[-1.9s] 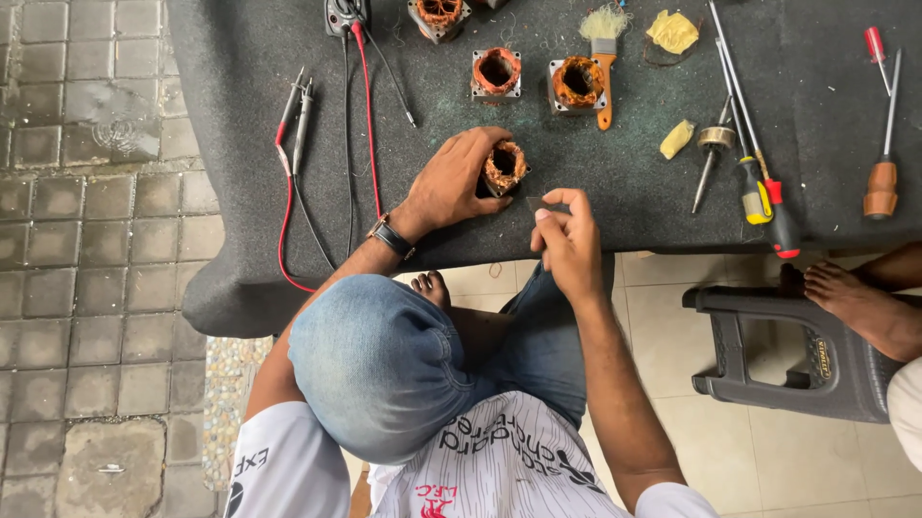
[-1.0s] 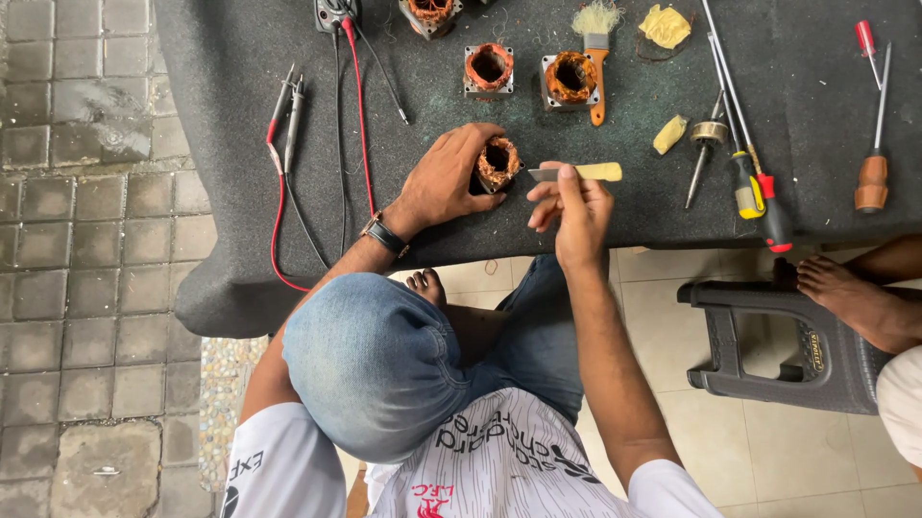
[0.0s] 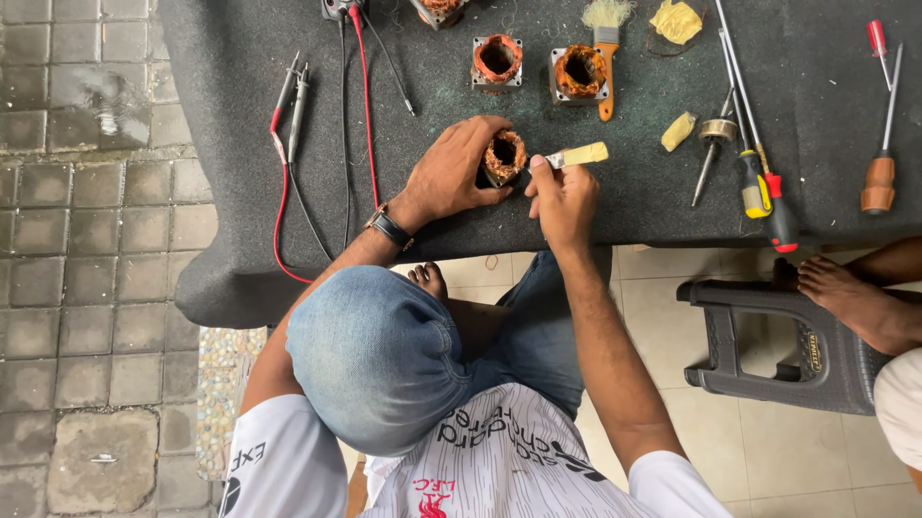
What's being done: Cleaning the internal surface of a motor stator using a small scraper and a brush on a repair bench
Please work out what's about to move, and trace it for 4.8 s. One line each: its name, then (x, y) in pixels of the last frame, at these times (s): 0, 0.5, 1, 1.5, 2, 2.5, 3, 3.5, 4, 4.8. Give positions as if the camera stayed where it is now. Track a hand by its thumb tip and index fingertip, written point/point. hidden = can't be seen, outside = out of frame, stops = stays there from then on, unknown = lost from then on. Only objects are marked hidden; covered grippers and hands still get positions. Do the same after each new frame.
small scraper with yellow taped handle: (572, 157) (564, 160) (564, 165) (559, 168) (560, 175) (563, 177) (562, 174) (555, 173) (549, 179) (550, 186)
right hand: (536, 157)/(531, 188) (530, 163)/(529, 192) (530, 166)/(530, 191) (527, 161)/(526, 185) (531, 164)/(531, 187) (530, 168)/(531, 187) (528, 168)/(530, 185) (526, 169)/(526, 188) (520, 174)/(522, 190) (518, 176)/(521, 192)

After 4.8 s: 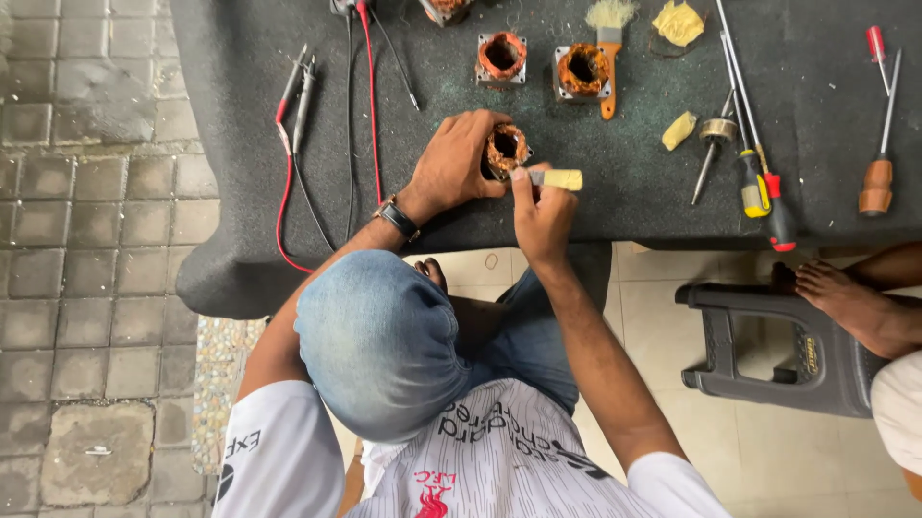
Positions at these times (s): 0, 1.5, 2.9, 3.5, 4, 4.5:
small scraper with yellow taped handle: (550, 178) (568, 155) (557, 168) (548, 175) stops
right hand: (519, 167)/(521, 184) (537, 155)/(538, 171) (527, 160)/(528, 175) (524, 163)/(523, 179) (516, 170)/(518, 184) (523, 165)/(522, 183)

